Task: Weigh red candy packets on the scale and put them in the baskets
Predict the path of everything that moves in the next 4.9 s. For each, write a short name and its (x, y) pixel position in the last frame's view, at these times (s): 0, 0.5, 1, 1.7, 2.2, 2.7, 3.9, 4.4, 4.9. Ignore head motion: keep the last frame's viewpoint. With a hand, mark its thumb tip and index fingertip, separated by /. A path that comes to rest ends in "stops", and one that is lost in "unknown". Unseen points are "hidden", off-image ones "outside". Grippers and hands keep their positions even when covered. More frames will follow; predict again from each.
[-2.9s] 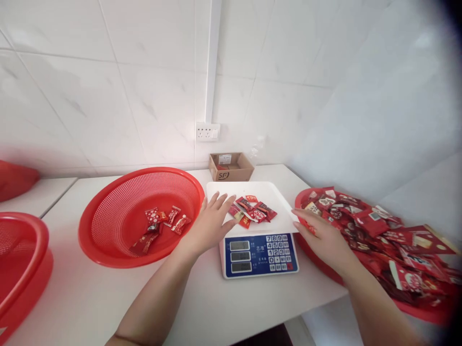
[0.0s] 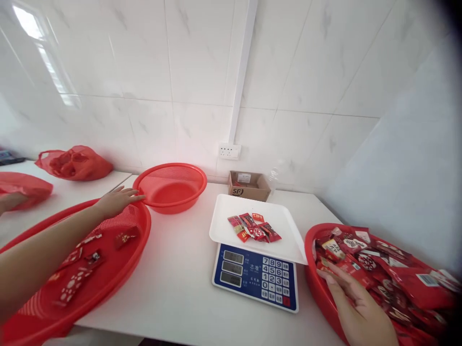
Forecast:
red plastic basket: (72, 269) (64, 240) stops
red plastic basket: (170, 187) (175, 192) (176, 204) stops
red candy packet with pale yellow label: (241, 234) (241, 234) (245, 228) (215, 217) (198, 211) stops
red candy packet with white pattern: (257, 232) (257, 232) (257, 232) (257, 232) (257, 224) (169, 222) stops
small orange-red candy packet: (258, 218) (258, 218) (258, 218) (258, 218) (258, 218) (258, 218) (237, 195) (195, 203) (157, 211)
dark red candy packet: (270, 233) (270, 233) (270, 233) (270, 233) (270, 233) (270, 233) (237, 194) (203, 200) (175, 204)
left hand: (131, 199)/(146, 197) (203, 221)/(204, 203) (243, 230)/(249, 223) (223, 213)/(224, 204) (242, 233)/(264, 226) (241, 235)/(248, 216) (247, 197)/(236, 200) (214, 213)/(216, 200) (216, 224)/(215, 216)

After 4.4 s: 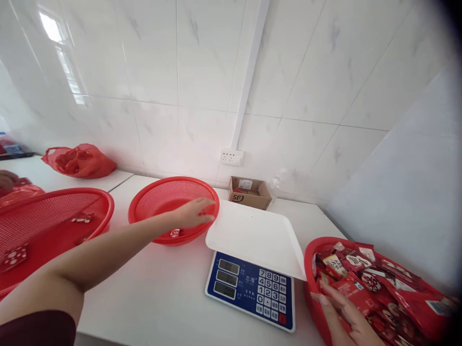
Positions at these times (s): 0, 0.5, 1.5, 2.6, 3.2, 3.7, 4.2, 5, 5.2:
small orange-red candy packet: (192, 208) (155, 213) stops
dark red candy packet: (202, 205) (174, 208) stops
red candy packet with white ends: hidden hidden (427, 295) (266, 234) stops
left hand: (212, 219)/(214, 206) (213, 231)/(213, 222) (227, 233)/(232, 221) (231, 234)/(234, 211) (185, 242)/(208, 193) (219, 230)/(205, 185) unknown

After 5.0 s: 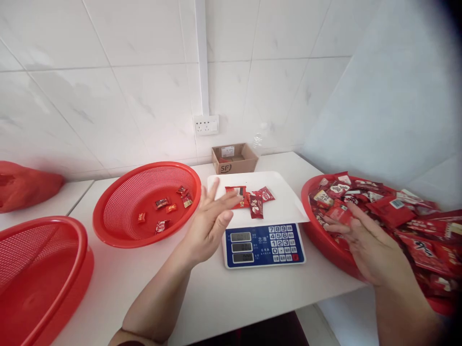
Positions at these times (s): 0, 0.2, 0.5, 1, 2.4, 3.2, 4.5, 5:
red plastic basket: (38, 281) (38, 281) (38, 281) (38, 281) (38, 281) (38, 281) hidden (135, 189)
red plastic basket: (147, 204) (147, 204) (147, 204) (147, 204) (147, 204) (147, 204) hidden (97, 334)
left hand: (232, 214)/(242, 191) (251, 224)/(249, 191) (274, 228)/(268, 203) (309, 221)/(315, 211) (277, 213)/(269, 192) (207, 268)/(209, 245) unknown
right hand: (350, 216)/(347, 205) (340, 218)/(367, 201) (335, 222)/(329, 208) (308, 243)/(299, 242) (306, 245)/(293, 231) (380, 229)/(347, 225) (347, 230)/(340, 221) unknown

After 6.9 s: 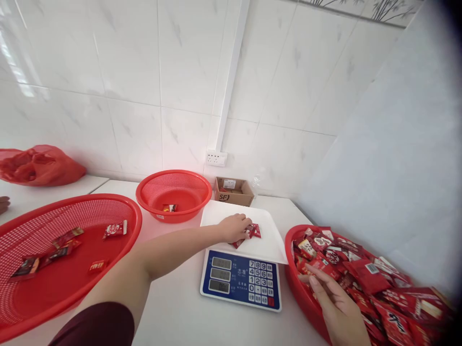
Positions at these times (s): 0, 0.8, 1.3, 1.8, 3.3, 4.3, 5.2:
dark red candy packet with white print: (244, 234) (178, 206) stops
red candy packet with white ends: (254, 231) (254, 231) (248, 230) hidden (192, 199) stops
bright red candy packets: hidden hidden hidden hidden (328, 282) (273, 228) (232, 231)
left hand: (249, 237)/(249, 227) (248, 245)/(247, 219) (254, 235)/(247, 229) (202, 194)/(198, 189) (215, 243)/(216, 228) stops
right hand: (310, 277)/(305, 267) (308, 275)/(302, 267) (307, 277)/(302, 268) (305, 277)/(302, 268) (337, 291)/(324, 270) (276, 221)/(273, 223) (235, 232)/(233, 221)

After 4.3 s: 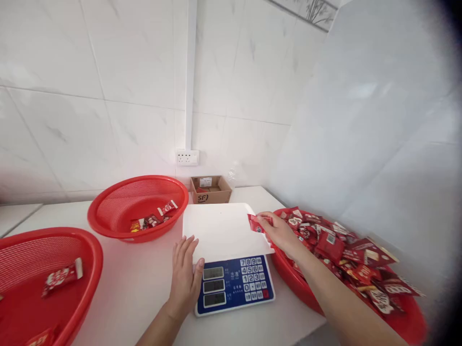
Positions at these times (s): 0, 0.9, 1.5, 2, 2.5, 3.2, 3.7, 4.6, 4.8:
bright red candy packets: (256, 223) (217, 236) stops
maroon and black candy packet: hidden hidden hidden (310, 257) (240, 237) (233, 230) stops
right hand: (258, 216)/(255, 217) (221, 236)/(216, 225) (336, 275)/(320, 262) (310, 260)/(303, 249) (243, 229)/(240, 218) (227, 220)/(223, 212) (283, 247)/(279, 231) (302, 261)/(298, 262) (311, 251)/(306, 254)

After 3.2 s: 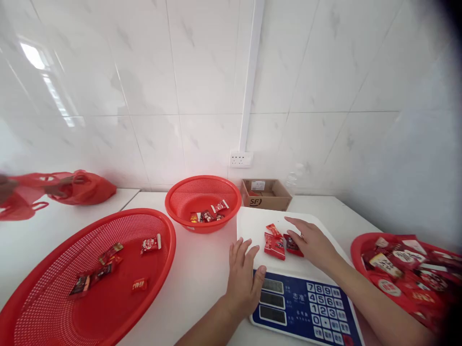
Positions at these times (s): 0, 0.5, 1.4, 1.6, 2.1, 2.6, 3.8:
red candy packet with black and white lettering: hidden hidden hidden outside (436, 310) hidden (307, 257)
right hand: (290, 230)/(284, 220) (387, 288)/(376, 262) (435, 324)/(422, 322) (460, 315)/(445, 316) (443, 317)/(412, 292) unknown

